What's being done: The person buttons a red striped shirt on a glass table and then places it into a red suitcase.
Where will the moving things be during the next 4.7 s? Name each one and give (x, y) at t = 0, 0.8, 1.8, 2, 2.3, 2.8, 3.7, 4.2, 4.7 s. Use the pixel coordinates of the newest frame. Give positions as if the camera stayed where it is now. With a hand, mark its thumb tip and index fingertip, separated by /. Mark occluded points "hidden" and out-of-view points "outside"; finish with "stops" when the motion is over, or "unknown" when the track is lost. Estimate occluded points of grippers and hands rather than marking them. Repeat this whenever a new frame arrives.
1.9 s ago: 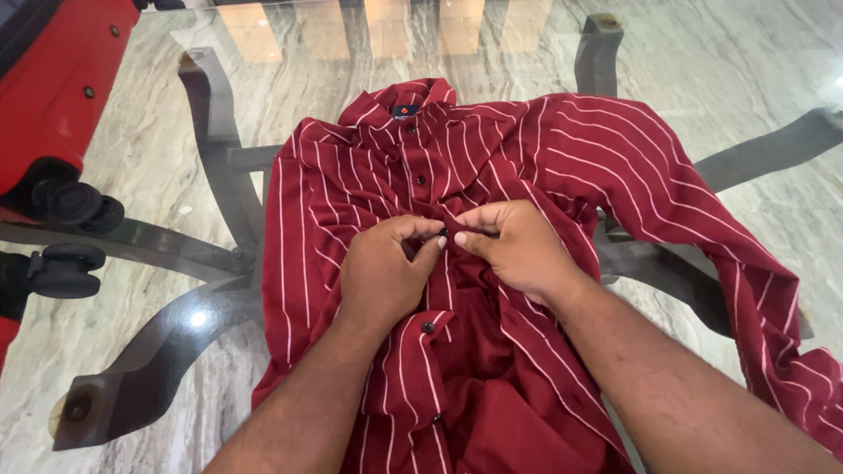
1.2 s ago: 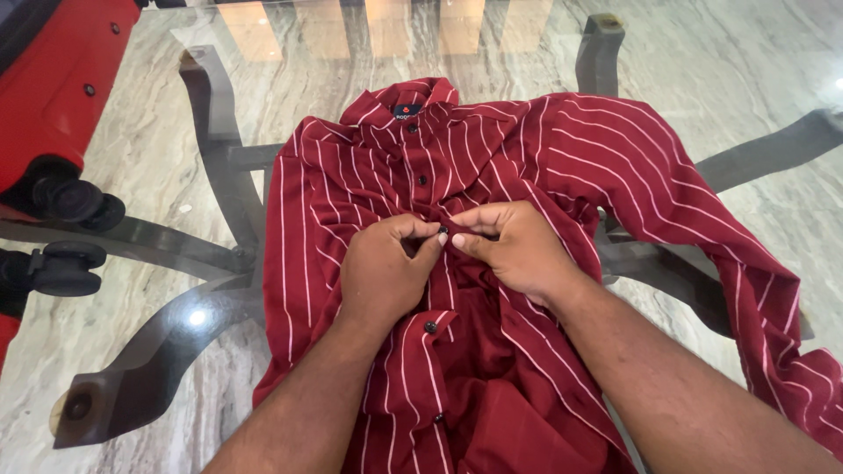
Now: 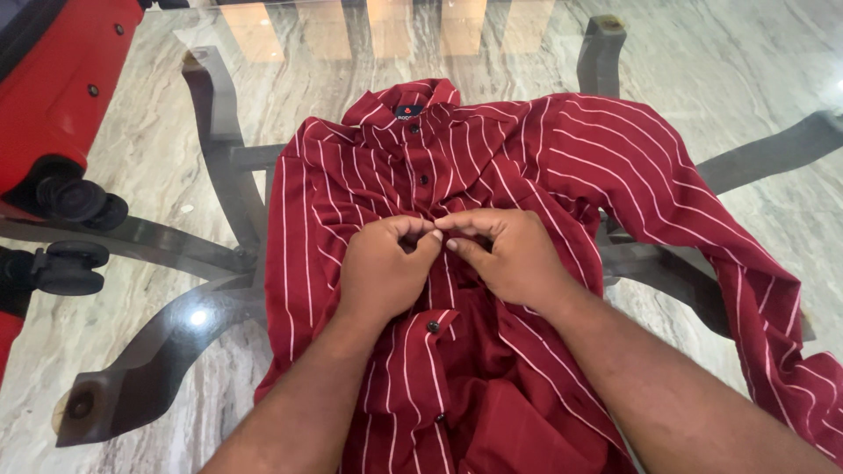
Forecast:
red striped shirt: (449, 296) (449, 298) (451, 297) (451, 297) (452, 297) (453, 296) (433, 269) (449, 259) (445, 271)
left hand: (440, 231)/(435, 231) (430, 231)/(429, 242) (448, 244)/(447, 237) (444, 246)/(445, 239) (442, 245)/(444, 241) (448, 241)/(448, 246) (417, 235)/(384, 214) (435, 286)/(428, 277) (450, 340)/(440, 325)
right hand: (452, 244)/(441, 222) (452, 245)/(460, 224) (459, 234)/(456, 226) (459, 235)/(456, 229) (459, 235)/(457, 229) (461, 230)/(460, 223) (520, 249)/(515, 219) (489, 238)/(507, 214) (481, 223)/(507, 215)

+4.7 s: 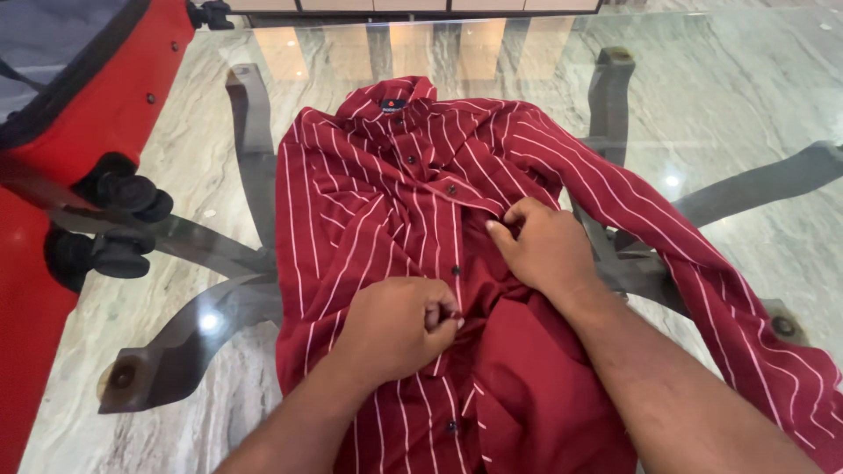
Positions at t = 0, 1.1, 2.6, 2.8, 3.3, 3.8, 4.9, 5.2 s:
red striped shirt: (453, 267) (451, 270) (461, 280) (461, 280) (463, 279) (465, 277) (457, 252) (438, 232)
left hand: (455, 329)/(446, 316) (451, 253)/(437, 248) (456, 263)/(455, 249) (457, 264)/(456, 249) (461, 265)/(455, 258) (459, 264)/(452, 262) (449, 248)/(443, 252) (405, 214)/(405, 226)
right hand: (489, 226)/(514, 220) (461, 252)/(455, 242) (476, 252)/(486, 226) (477, 252)/(486, 225) (478, 252)/(489, 231) (480, 258)/(485, 233) (469, 274)/(482, 233) (556, 275)/(534, 235)

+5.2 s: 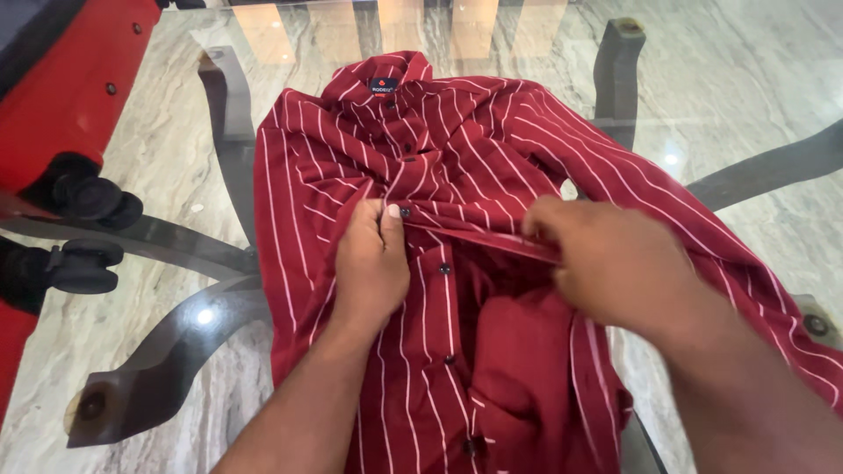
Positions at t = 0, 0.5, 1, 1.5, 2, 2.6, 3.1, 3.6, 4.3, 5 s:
left hand: (395, 208)/(395, 220) (409, 210)/(416, 219) (418, 252)/(414, 227) (429, 276)/(419, 256) (417, 262)/(405, 252) (430, 259)/(423, 250) (443, 260)/(437, 248) (444, 265)/(438, 254) (441, 258)/(438, 248) (442, 246)/(442, 236)
right hand: (554, 269)/(530, 227) (662, 395)/(651, 345) (451, 302)/(465, 262) (449, 293)/(467, 258) (450, 286)/(437, 253) (458, 261)/(467, 241) (465, 258)/(462, 219) (464, 258)/(461, 223) (462, 258)/(459, 225) (446, 259)/(452, 226)

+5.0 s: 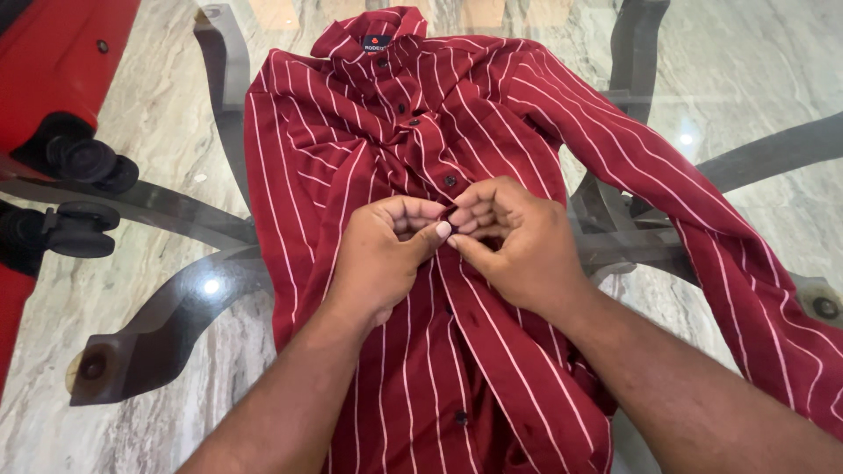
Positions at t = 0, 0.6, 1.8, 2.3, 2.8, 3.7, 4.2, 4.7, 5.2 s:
red striped shirt: (443, 192) (442, 191) (453, 175) (453, 173) (454, 172) (448, 169) stops
left hand: (448, 224)/(449, 214) (442, 227)/(441, 207) (451, 249)/(447, 217) (458, 250)/(454, 234) (451, 235)/(444, 230) (462, 244)/(455, 217) (455, 242)/(458, 227) (458, 243)/(459, 227) (454, 243)/(452, 233)
right hand: (452, 237)/(460, 203) (458, 248)/(459, 211) (494, 212)/(502, 197) (473, 231)/(499, 216) (483, 221)/(499, 218) (478, 237)/(477, 188) (472, 240)/(478, 198) (481, 226)/(483, 197) (484, 232)/(488, 180)

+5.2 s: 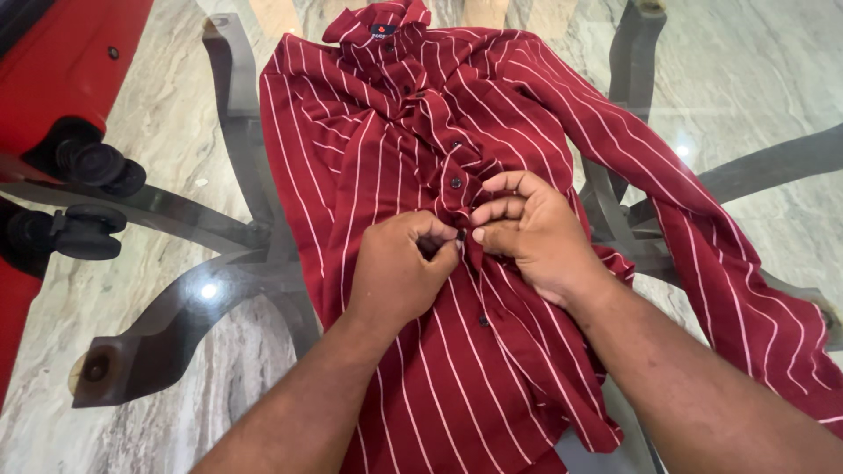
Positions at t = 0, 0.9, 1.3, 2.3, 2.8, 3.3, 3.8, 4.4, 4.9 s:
left hand: (452, 244)/(451, 235) (458, 239)/(457, 246) (450, 231)/(456, 244) (434, 208)/(412, 181) (477, 292)/(469, 269) (462, 233)/(448, 231) (464, 242)/(455, 226) (472, 246)/(460, 237) (363, 244)/(310, 200)
right hand: (480, 235)/(485, 185) (459, 243)/(463, 197) (457, 242)/(470, 201) (463, 290)/(472, 260) (495, 233)/(486, 228) (484, 231)/(481, 217) (476, 231)/(474, 221) (473, 252)/(464, 249) (522, 229)/(554, 176)

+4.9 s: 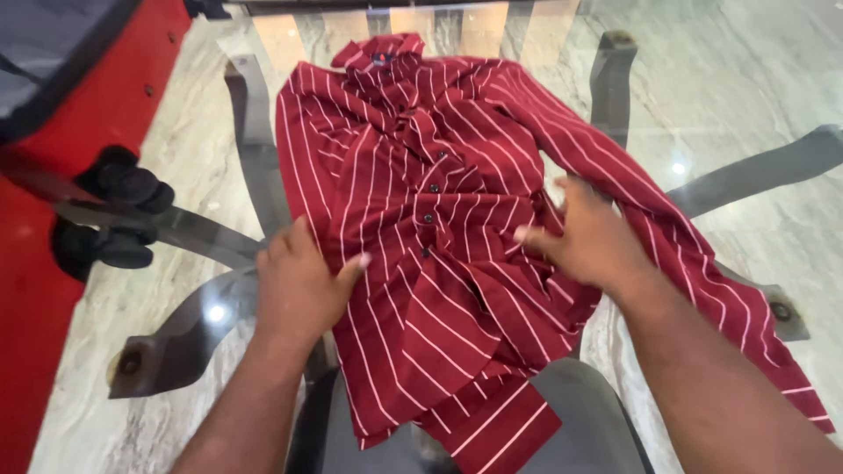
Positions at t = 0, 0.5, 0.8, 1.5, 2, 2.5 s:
red striped shirt: (437, 195) (484, 345) (491, 336) (492, 21) (439, 300) (429, 313)
left hand: (363, 255)/(311, 214) (347, 226)/(312, 178) (335, 249)/(352, 238) (162, 130)/(184, 103) (354, 440)/(340, 375) (205, 227)/(221, 233)
right hand: (516, 237)/(546, 186) (542, 258)/(558, 257) (503, 213)/(496, 194) (748, 68)/(723, 59) (632, 294)/(651, 284) (550, 277)/(560, 256)

